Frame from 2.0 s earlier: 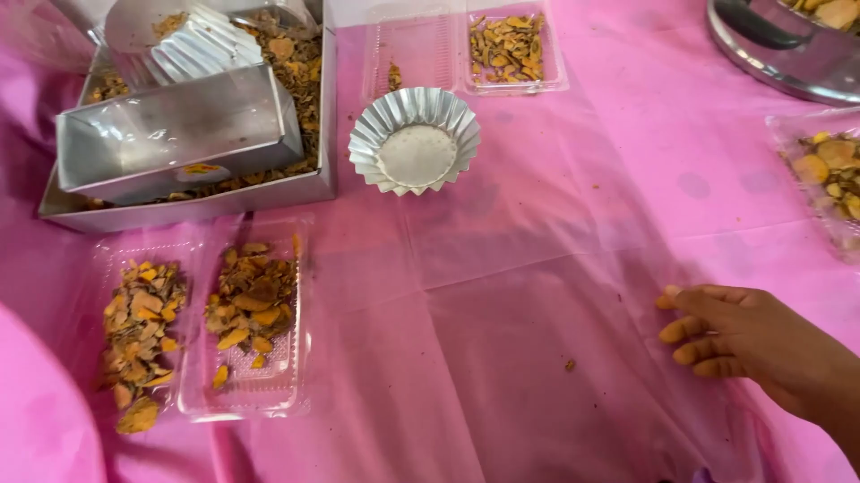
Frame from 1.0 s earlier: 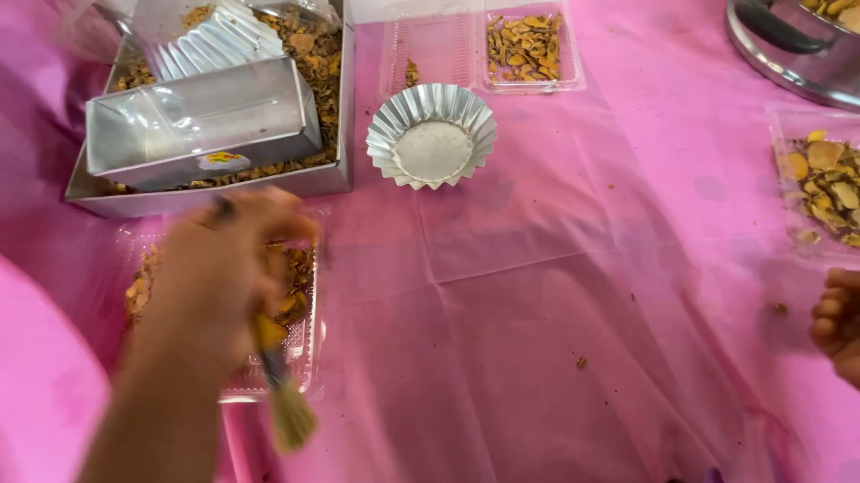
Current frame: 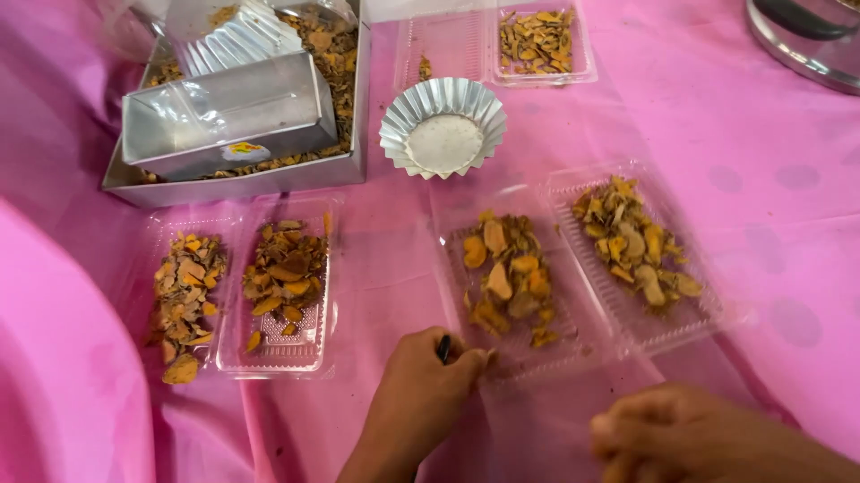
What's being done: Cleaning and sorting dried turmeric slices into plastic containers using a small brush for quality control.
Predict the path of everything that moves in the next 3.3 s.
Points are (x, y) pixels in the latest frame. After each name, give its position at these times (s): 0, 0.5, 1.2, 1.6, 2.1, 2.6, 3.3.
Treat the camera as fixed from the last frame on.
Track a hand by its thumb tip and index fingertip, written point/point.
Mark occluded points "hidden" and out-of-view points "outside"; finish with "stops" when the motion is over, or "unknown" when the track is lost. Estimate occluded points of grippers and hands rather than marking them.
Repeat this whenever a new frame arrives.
yellow-handled brush: (442, 352) (365, 391) (401, 371) (399, 352) (369, 346) (256, 455) (260, 456)
clear plastic clamshell container of turmeric slices: (571, 271) (524, 332) (510, 339) stops
left hand: (481, 354)/(462, 377) (407, 385)/(389, 413) (449, 369)/(406, 416) (437, 356)/(411, 397) (393, 353)/(362, 384) (290, 463)/(281, 467) (298, 407)/outside
right hand: (595, 415)/(596, 445) (656, 362)/(646, 329) (560, 360)/(545, 299) (465, 369)/(439, 312) (501, 301)/(506, 233) (807, 281)/(831, 341) (773, 290)/(822, 330)

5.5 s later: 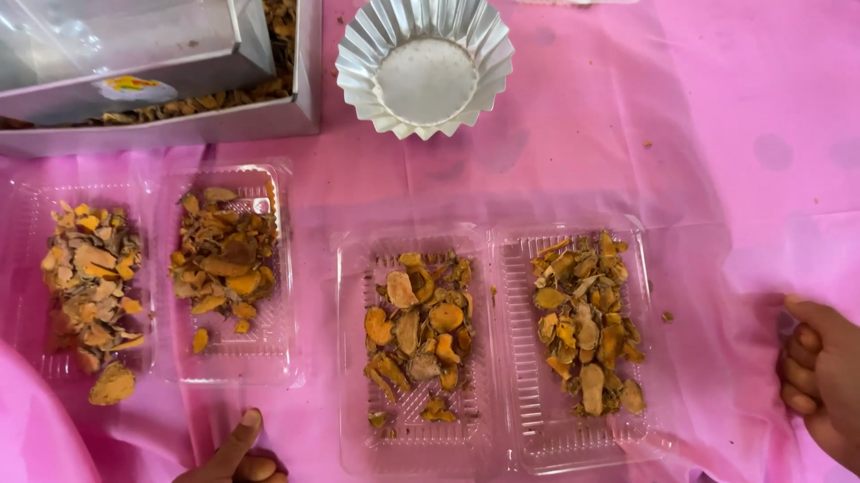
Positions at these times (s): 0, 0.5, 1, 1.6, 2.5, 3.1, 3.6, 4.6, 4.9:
yellow-handled brush: hidden hidden hidden hidden (219, 474) outside (110, 421) (222, 354) (220, 317)
small oval turmeric slice: hidden hidden hidden hidden hidden hidden (443, 330) (464, 288) (468, 298)
right hand: (792, 300)/(826, 349) (796, 305)/(821, 355) (797, 307)/(818, 354) (789, 282)/(821, 333) (473, 340)/(484, 326) (438, 337)/(450, 311) (454, 340)/(445, 325) (469, 300)/(464, 282) (481, 299)/(468, 294)

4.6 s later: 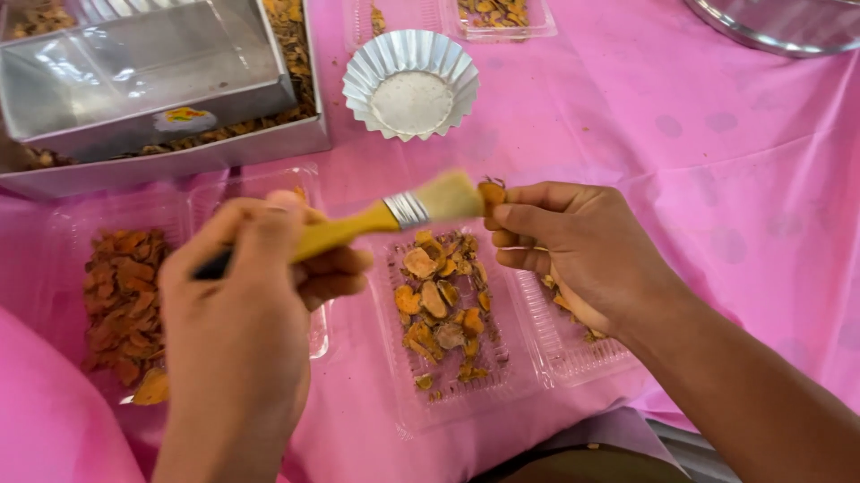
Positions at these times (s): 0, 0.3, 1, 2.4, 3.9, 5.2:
yellow-handled brush: (343, 229) (333, 209) (335, 206) (376, 299) (313, 307) (335, 265)
small oval turmeric slice: (492, 199) (497, 205) (485, 199) hidden (386, 60) (386, 60)
left hand: (298, 202)/(337, 228) (285, 183)/(325, 207) (273, 157)/(299, 186) (350, 256)/(365, 306) (272, 244)/(309, 269) (293, 230)/(327, 253)
right hand: (496, 210)/(487, 204) (504, 211)/(492, 212) (492, 213)/(479, 218) (450, 259)/(453, 257) (406, 136)/(422, 82) (463, 227)/(475, 233)

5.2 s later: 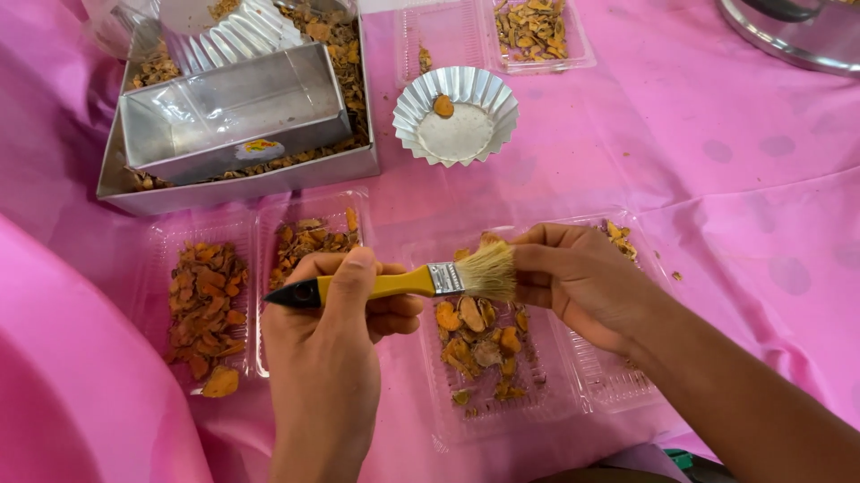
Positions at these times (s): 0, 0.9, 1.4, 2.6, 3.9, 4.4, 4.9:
yellow-handled brush: (392, 284) (378, 258) (383, 265) (404, 271) (356, 307) (349, 294) (351, 285)
oblong turmeric slice: hidden (514, 237) (505, 242) (525, 230) (426, 120) stops
left hand: (358, 252)/(386, 274) (361, 223)/(393, 252) (364, 223)/(395, 254) (363, 219)/(389, 247) (328, 274)/(354, 293) (318, 265)/(348, 284) (323, 254)/(347, 274)
right hand: (508, 253)/(519, 259) (531, 239)/(510, 220) (526, 245)/(505, 223) (534, 226)/(523, 216) (480, 231)/(475, 218) (472, 325)/(481, 309) (495, 301)/(484, 311)

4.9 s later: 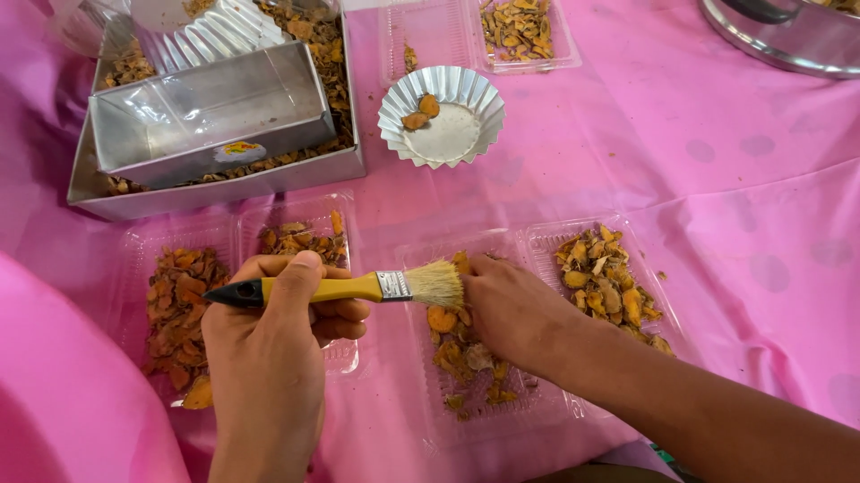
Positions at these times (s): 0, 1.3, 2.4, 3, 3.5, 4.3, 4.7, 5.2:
yellow-handled brush: (339, 288) (370, 294) (350, 280) (356, 274) (400, 325) (348, 316) (343, 305) (350, 274)
triangular turmeric slice: hidden (486, 268) (493, 264) (495, 263) (481, 203) (463, 119) stops
round turmeric slice: hidden hidden hidden hidden hidden hidden (457, 283) (471, 242)
left hand: (309, 257)/(335, 277) (349, 251)/(377, 283) (334, 245)/(358, 272) (338, 252)/(373, 276) (376, 281)/(397, 316) (317, 281)/(344, 303) (311, 270)/(340, 293) (318, 241)/(352, 265)
right hand: (486, 301)/(475, 310) (497, 262)/(496, 256) (495, 258)/(467, 254) (506, 257)/(470, 256) (470, 88)/(472, 90) (491, 315)/(475, 293) (488, 287)/(481, 300) (484, 253)/(472, 245)

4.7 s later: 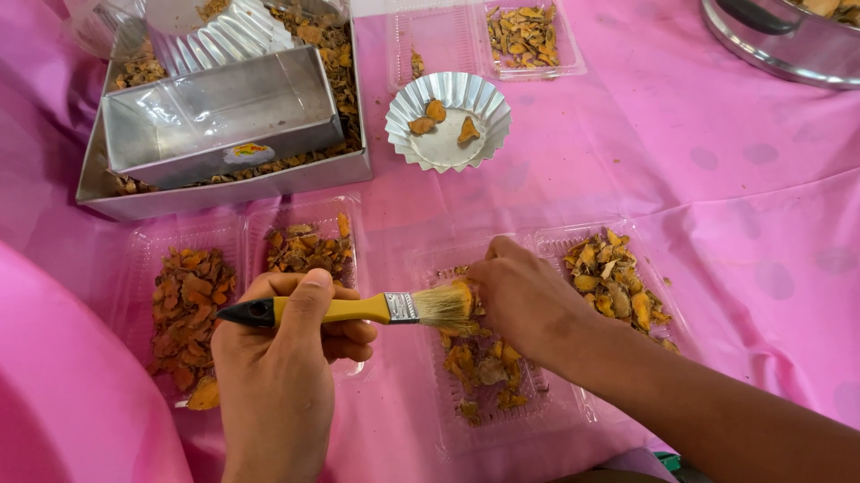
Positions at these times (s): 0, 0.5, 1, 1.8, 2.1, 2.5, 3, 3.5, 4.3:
yellow-handled brush: (349, 310) (357, 279) (351, 290) (333, 279) (346, 278) (358, 267) (332, 265) (368, 294) (345, 309)
round turmeric slice: (462, 288) (477, 249) (487, 239) (482, 229) (485, 229) (483, 224) (480, 249) (458, 91) (459, 105)
left hand: (319, 274)/(346, 298) (326, 245)/(359, 270) (308, 249)/(349, 275) (302, 234)/(334, 260) (314, 236)/(340, 263) (306, 239)/(324, 256) (314, 246)/(339, 261) (342, 260)/(371, 284) (310, 279)/(337, 297)
right hand: (492, 293)/(484, 306) (489, 259)/(477, 251) (505, 253)/(484, 239) (501, 237)/(486, 228) (505, 236)/(496, 229) (502, 238)/(490, 229) (491, 255)/(485, 259) (473, 125)/(482, 114) (465, 318)/(459, 284)

